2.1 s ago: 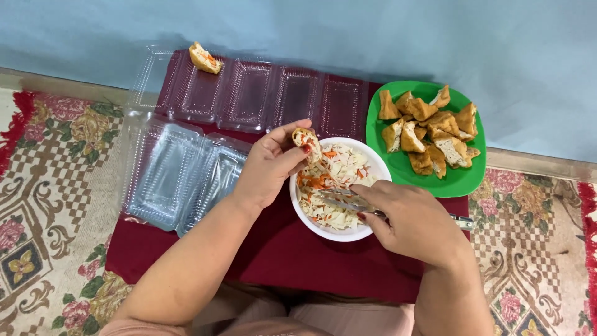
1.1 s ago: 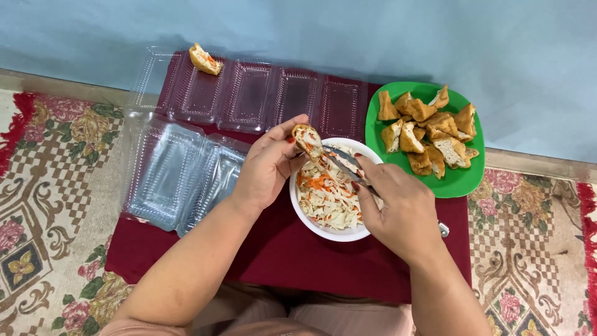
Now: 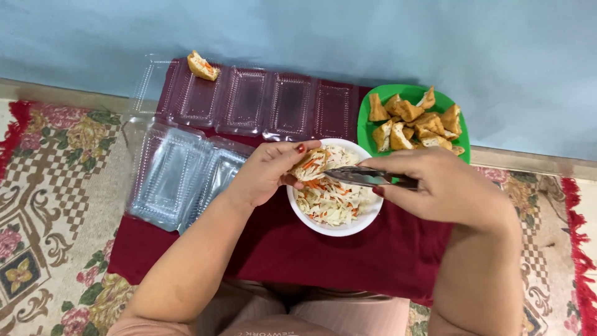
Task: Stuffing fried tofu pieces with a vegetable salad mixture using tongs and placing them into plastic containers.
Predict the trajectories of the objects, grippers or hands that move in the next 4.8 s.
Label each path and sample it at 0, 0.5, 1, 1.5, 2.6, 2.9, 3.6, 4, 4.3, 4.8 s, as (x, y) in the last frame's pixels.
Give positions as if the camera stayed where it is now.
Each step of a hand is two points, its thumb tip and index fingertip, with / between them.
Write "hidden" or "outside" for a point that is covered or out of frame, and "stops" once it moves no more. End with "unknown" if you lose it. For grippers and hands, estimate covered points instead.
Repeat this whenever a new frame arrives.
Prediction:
metal tongs: (396, 180) (398, 170) (399, 174) (404, 183) (413, 188) (412, 187) (393, 186) (383, 187) stops
stuffed fried tofu piece: (309, 164) (310, 160) (310, 156) (311, 157) (317, 166) (318, 166) (301, 150) stops
left hand: (302, 152)/(317, 146) (309, 163)/(319, 145) (302, 159)/(314, 142) (306, 159)/(316, 140) (309, 170)/(324, 157) (309, 168)/(322, 157) (305, 166)/(294, 137) (306, 164)/(297, 135) (305, 156)/(297, 139) (303, 153)/(299, 137)
right hand: (387, 187)/(363, 166) (383, 176)/(365, 156) (389, 180)/(376, 147) (374, 186)/(361, 154) (381, 191)/(362, 163) (375, 195)/(357, 164) (375, 189)/(359, 149) (354, 178)/(350, 143) (347, 176)/(344, 141) (352, 182)/(347, 146)

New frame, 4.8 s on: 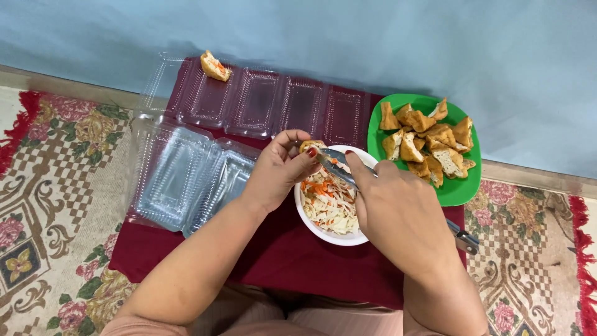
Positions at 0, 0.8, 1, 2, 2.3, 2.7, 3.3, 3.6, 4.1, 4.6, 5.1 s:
metal tongs: (394, 199) (409, 193) (409, 194) (413, 199) (413, 200) (411, 199) (406, 204) (402, 200) stops
stuffed fried tofu piece: (312, 149) (317, 156) (318, 155) (319, 158) (321, 163) (312, 160) (310, 156) stops
left hand: (312, 156)/(308, 139) (316, 164)/(315, 143) (316, 165)/(317, 143) (314, 169)/(326, 143) (319, 176)/(331, 147) (311, 166)/(320, 151) (308, 159)/(316, 143) (308, 159)/(313, 146) (306, 159)/(309, 142) stops
right hand: (363, 189)/(358, 151) (381, 193)/(366, 153) (376, 192)/(365, 158) (378, 195)/(364, 161) (380, 195)/(364, 165) (377, 195)/(365, 155) (374, 199)/(360, 163) (369, 195)/(358, 158) (372, 191)/(366, 155) (369, 186)/(364, 153) (369, 188)/(361, 154)

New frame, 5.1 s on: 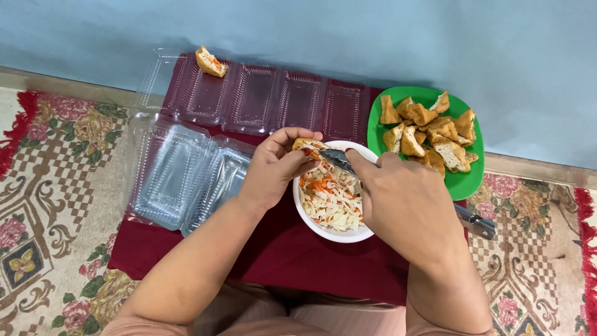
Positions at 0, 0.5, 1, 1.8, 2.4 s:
metal tongs: (401, 189) (401, 189) (419, 193) (381, 177) (386, 190)
stuffed fried tofu piece: (309, 148) (309, 149) (310, 152) (309, 150) (290, 139)
stack of clear plastic containers: (196, 179) (196, 179) (196, 179) (196, 179) (213, 203)
left hand: (303, 155)/(310, 136) (303, 151)/(310, 134) (308, 161)/(312, 139) (305, 154)/(310, 132) (283, 132)/(282, 123)
right hand: (367, 183)/(358, 148) (368, 180)/(358, 147) (389, 188)/(375, 154) (359, 189)/(342, 160) (276, 255)/(254, 236)

